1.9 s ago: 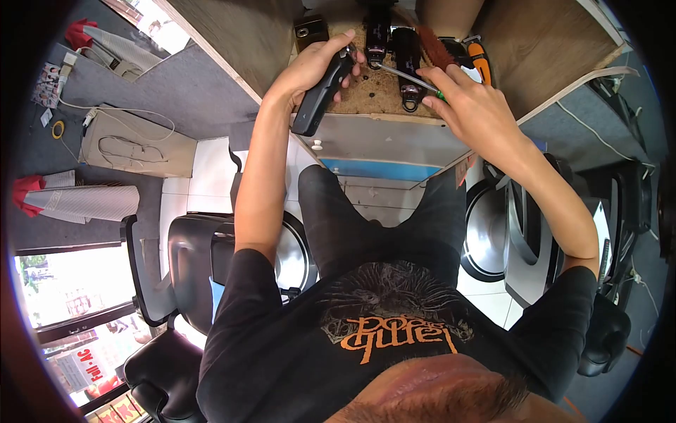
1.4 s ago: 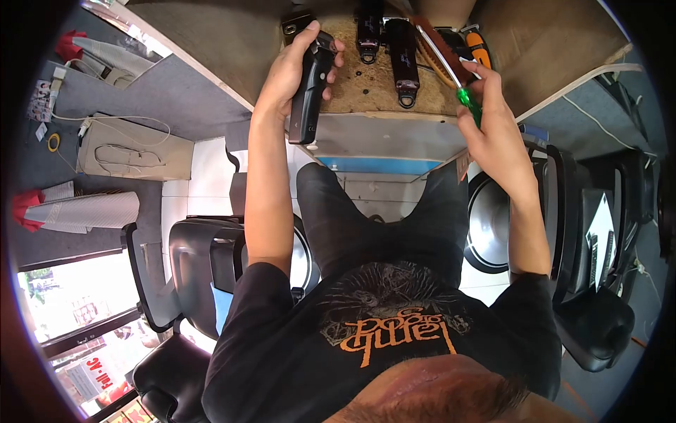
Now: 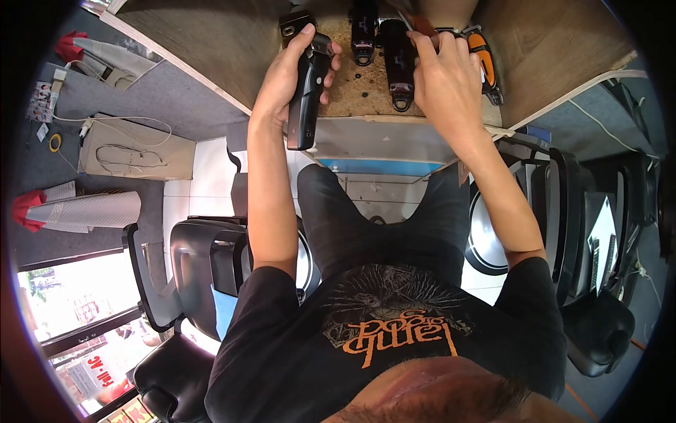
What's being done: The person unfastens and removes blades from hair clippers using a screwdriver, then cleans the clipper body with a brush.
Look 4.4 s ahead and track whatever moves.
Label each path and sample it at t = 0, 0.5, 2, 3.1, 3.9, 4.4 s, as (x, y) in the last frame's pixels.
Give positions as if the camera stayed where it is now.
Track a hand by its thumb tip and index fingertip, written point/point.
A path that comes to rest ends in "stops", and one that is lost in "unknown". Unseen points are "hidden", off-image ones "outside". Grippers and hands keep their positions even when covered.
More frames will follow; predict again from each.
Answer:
green-handled screwdriver: (410, 29) (422, 65) hidden (414, 72) stops
dark metal clipper blade: (322, 43) hidden (333, 46) (338, 79) (344, 87) (344, 87)
right hand: (426, 67)/(416, 38) (425, 71)/(418, 50) (346, 42)/(345, 25) (351, 78)/(343, 53) (330, 46)/(334, 44) (322, 40)/(338, 56)

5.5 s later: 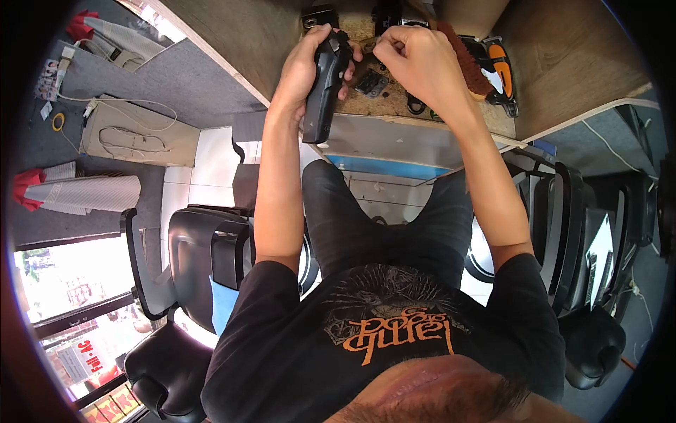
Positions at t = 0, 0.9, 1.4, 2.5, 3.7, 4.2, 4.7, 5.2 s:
black cordless hair clipper: (326, 87) (327, 88) (327, 88) (327, 87) (396, 215) (388, 200) stops
wooden brush with brown bristles: (467, 63) (467, 63) (460, 63) (556, 89) (442, 196) (429, 197) (431, 197) (435, 197)
small brass-colored cutter blade: (369, 47) (376, 74) (376, 74) (376, 74) hidden hidden hidden hidden
left hand: (326, 26)/(349, 39) (327, 22)/(354, 37) (328, 21)/(355, 38) (331, 20)/(355, 39) (387, 168)/(413, 184) (377, 165)/(398, 171) (384, 166)/(400, 171) (386, 167)/(396, 168)
right hand: (381, 45)/(388, 51) (455, 54)/(466, 44) (463, 94)/(482, 80) (542, 117)/(592, 104) (436, 216)/(443, 193) (420, 206)/(430, 194) (423, 206)/(433, 192) (424, 202)/(433, 190)

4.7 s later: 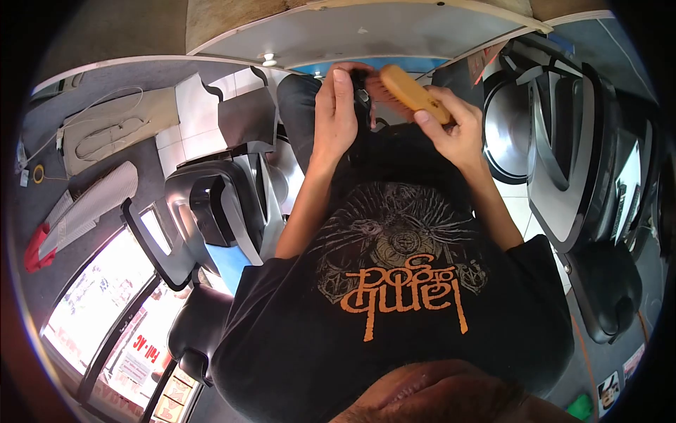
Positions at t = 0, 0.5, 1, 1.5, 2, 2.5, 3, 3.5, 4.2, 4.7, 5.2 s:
black cordless hair clipper: (360, 111) (364, 109) (362, 112) (364, 118) (363, 125) (361, 128) (361, 128) (360, 129) (361, 126) (370, 115) (374, 111)
wooden brush with brown bristles: (418, 99) (425, 98) (432, 97) (427, 102) (432, 102) (428, 101) (428, 104) (430, 103) (429, 104) (434, 105) (439, 104)
left hand: (339, 69)/(370, 70) (348, 69)/(367, 66) (349, 73)/(363, 69) (356, 74)/(369, 74) (358, 70)/(381, 81) (352, 70)/(383, 92) (355, 72)/(384, 95) (353, 73)/(381, 96) (357, 74)/(379, 84) (352, 80)/(366, 68) (364, 86)/(366, 65)

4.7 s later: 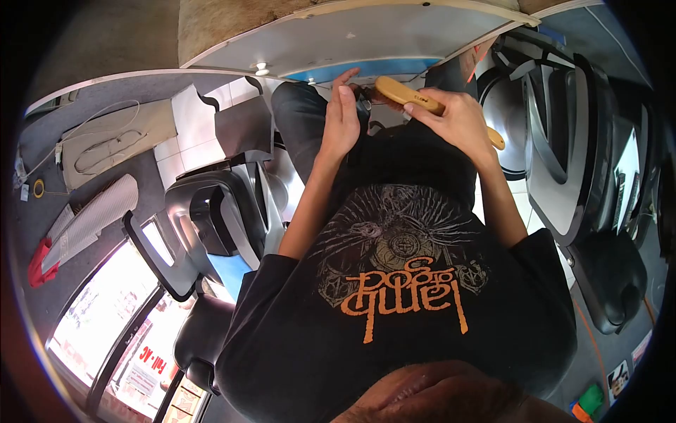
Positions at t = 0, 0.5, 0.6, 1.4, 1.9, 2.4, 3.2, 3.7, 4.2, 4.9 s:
black cordless hair clipper: (362, 118) (366, 114) (367, 114) (355, 136) (342, 115) (332, 119) (349, 157) (355, 151) (357, 149) (370, 158)
wooden brush with brown bristles: (426, 105) (430, 103) (429, 105) (431, 135) (413, 138) (398, 150) (410, 112) (400, 131) (393, 126) (416, 136)
left hand: (342, 84)/(357, 72) (355, 90)/(357, 69) (357, 91)/(358, 69) (328, 90)/(358, 79) (328, 68)/(362, 79) (333, 72)/(361, 91) (314, 118)/(353, 111) (332, 114)/(360, 114) (332, 112)/(358, 114) (347, 120)/(374, 122)
right hand: (408, 108)/(418, 96) (413, 110)/(422, 96) (411, 112)/(420, 98) (421, 157)/(440, 140) (413, 143)/(405, 133) (399, 157)/(401, 157) (393, 120)/(404, 106) (382, 136)/(396, 122) (372, 130)/(391, 117) (390, 139)/(414, 127)

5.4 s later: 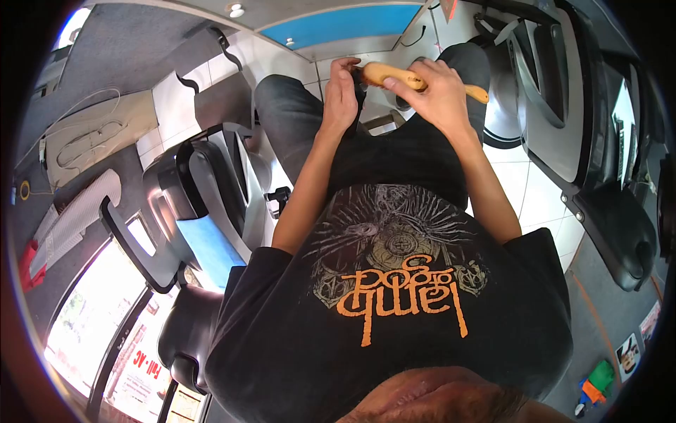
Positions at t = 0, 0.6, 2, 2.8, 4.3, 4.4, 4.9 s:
black cordless hair clipper: (358, 97) (364, 94) (362, 98) (349, 106) stops
left hand: (341, 68)/(356, 64) (356, 73)/(360, 63) (355, 72)/(365, 66) (330, 62)/(356, 66) (325, 69)/(360, 81) (324, 69)/(359, 81) (324, 70)/(357, 76)
right hand: (387, 84)/(413, 78) (394, 79)/(419, 69) (392, 78)/(417, 75) (381, 86)/(406, 80) (374, 89)/(397, 77) (376, 86)/(399, 76) (377, 80)/(402, 77)

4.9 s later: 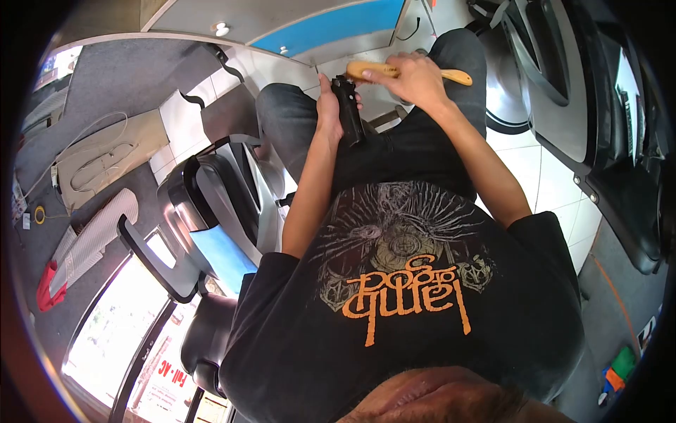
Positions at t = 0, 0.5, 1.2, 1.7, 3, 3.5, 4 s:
wooden brush with brown bristles: (399, 73) (413, 77) (404, 78) (403, 85) (415, 75) (418, 72) (423, 69)
left hand: (317, 74)/(351, 76) (318, 72)/(353, 71) (321, 71)/(353, 75) (322, 69)/(352, 70) (339, 69)/(349, 57) (345, 76)/(351, 57) (348, 80)/(350, 59)
right hand: (368, 78)/(394, 71) (379, 69)/(401, 70) (371, 72)/(393, 74) (373, 80)/(393, 80) (377, 73)/(399, 69) (381, 73)/(404, 71) (382, 74)/(406, 68)

